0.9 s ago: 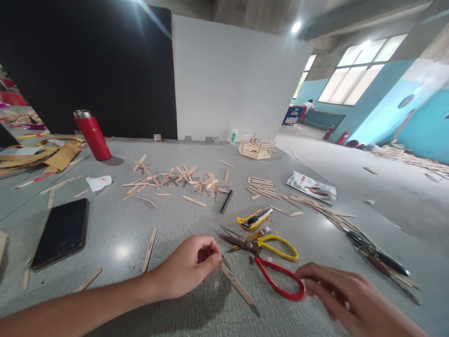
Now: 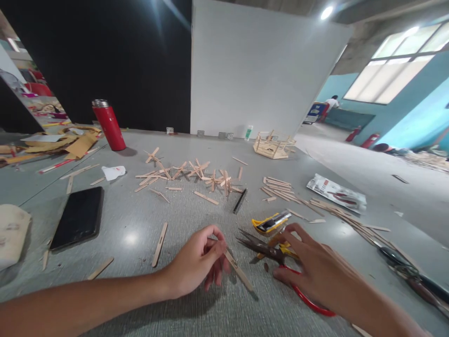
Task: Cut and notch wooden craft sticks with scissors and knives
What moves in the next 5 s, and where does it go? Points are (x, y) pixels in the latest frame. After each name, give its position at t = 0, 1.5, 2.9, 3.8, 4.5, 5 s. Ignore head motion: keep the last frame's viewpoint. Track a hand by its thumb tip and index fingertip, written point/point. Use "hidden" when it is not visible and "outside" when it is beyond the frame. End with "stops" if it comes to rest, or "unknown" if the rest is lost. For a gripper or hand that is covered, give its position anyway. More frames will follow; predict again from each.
scissors with red and yellow handles: (279, 257) (308, 235) stops
notched wooden craft stick: (239, 271) (236, 260) (236, 234) (236, 237) (238, 241) (238, 243)
slim gold craft knife: (262, 256) hidden (260, 254) (243, 251) (242, 254) (240, 253)
left hand: (232, 239)/(223, 247) (235, 245)/(224, 249) (238, 248)/(228, 253) (237, 252)/(235, 272) (235, 249)/(227, 269) (234, 247)/(227, 266)

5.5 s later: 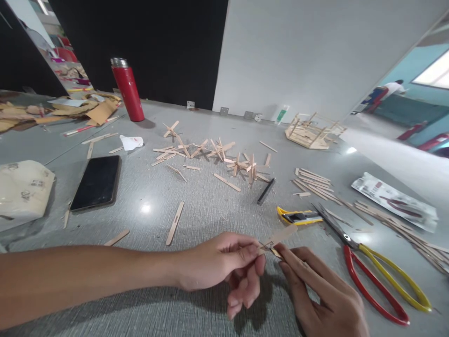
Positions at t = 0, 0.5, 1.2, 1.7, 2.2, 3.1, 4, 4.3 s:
notched wooden craft stick: (271, 243) (270, 242) (271, 245) (269, 257) (272, 257) (273, 252) (271, 238) (261, 237)
slim gold craft knife: (279, 256) (281, 259) (276, 259) (276, 267) (277, 269) (277, 269) (272, 254) (263, 256)
left hand: (263, 248)/(258, 274) (267, 250)/(262, 278) (268, 253)/(264, 271) (271, 262)/(266, 285) (271, 263)/(262, 287) (268, 259)/(261, 284) (274, 256)/(263, 273) (264, 245)/(254, 269)
right hand: (284, 264)/(269, 242) (281, 267)/(266, 245) (275, 267)/(261, 253) (275, 266)/(271, 285) (280, 269)/(262, 267) (276, 270)/(257, 267) (275, 259)/(259, 249) (282, 281)/(264, 245)

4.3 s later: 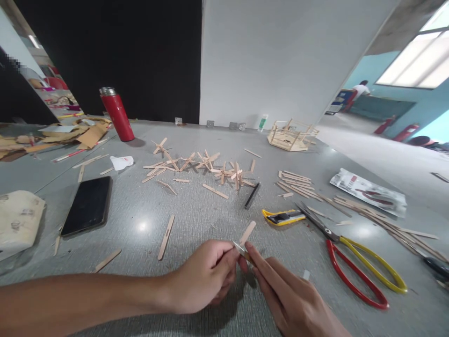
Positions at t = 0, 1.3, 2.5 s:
notched wooden craft stick: (243, 239) (243, 249) (240, 248)
left hand: (245, 245)/(241, 271) (237, 250)/(224, 267) (234, 252)/(221, 267)
right hand: (267, 278)/(247, 246) (286, 315)/(256, 258) (275, 313)/(246, 260)

